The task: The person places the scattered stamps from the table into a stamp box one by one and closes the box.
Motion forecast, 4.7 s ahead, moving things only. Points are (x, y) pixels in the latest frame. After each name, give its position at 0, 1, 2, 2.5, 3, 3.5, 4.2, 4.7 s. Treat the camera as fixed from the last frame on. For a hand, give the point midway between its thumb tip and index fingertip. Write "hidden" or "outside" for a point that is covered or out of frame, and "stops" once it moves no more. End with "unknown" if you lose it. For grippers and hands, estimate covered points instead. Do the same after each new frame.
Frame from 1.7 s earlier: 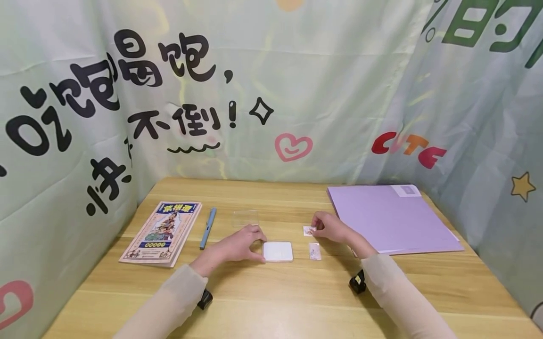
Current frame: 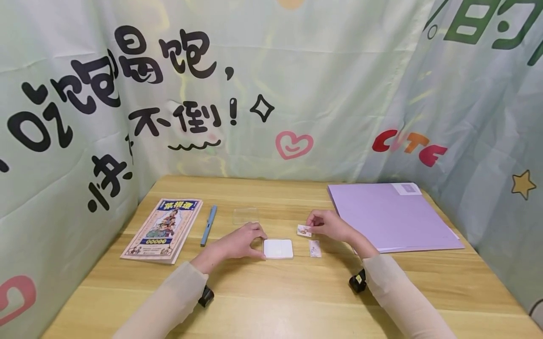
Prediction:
white stamp with orange picture: (304, 231) (283, 240) (273, 246) stops
right hand: (313, 230) (291, 237) (280, 243) stops

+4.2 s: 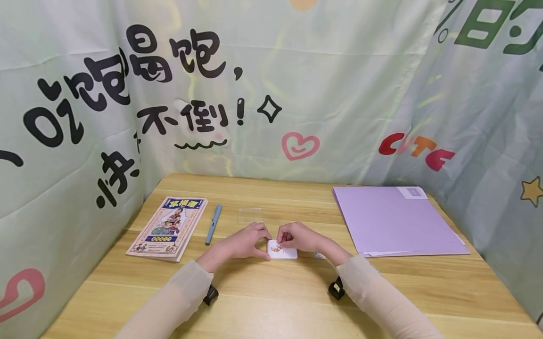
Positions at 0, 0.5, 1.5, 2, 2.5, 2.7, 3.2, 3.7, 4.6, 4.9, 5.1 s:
pale pink-purple stamp: (320, 255) (320, 255) (320, 255) (320, 251) (319, 251) (319, 250) (319, 250) (318, 250) (305, 248) (299, 247) (296, 246)
right hand: (284, 246) (285, 245) (316, 244) (325, 248) (325, 248) (325, 248) (325, 246) (324, 246) (312, 243) (306, 242) (303, 242)

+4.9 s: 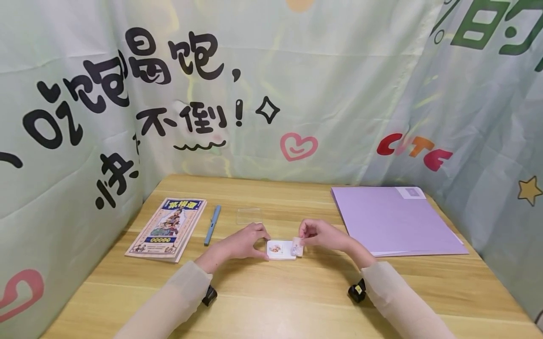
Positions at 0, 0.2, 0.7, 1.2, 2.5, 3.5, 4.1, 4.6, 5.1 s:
right hand: (305, 243) (302, 242) (297, 242) (297, 242) (296, 244) (295, 245) (296, 245) (296, 244) (295, 236)

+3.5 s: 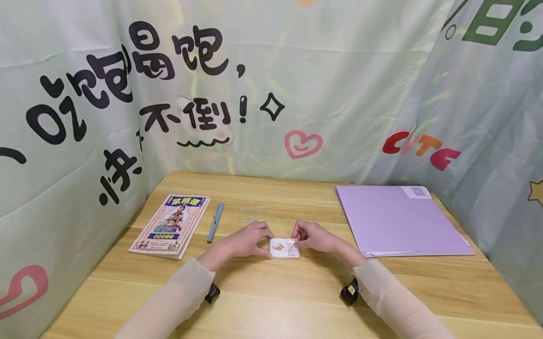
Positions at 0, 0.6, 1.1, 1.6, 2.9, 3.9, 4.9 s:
clear plastic box lid: (252, 214) (252, 214) (252, 214) (252, 214) (256, 213) (263, 218) (284, 241)
left hand: (278, 249) (277, 249) (278, 250) (277, 249) (251, 215) (263, 218) (281, 242)
right hand: (299, 244) (299, 244) (299, 243) (299, 234) (271, 215) (276, 221) (297, 244)

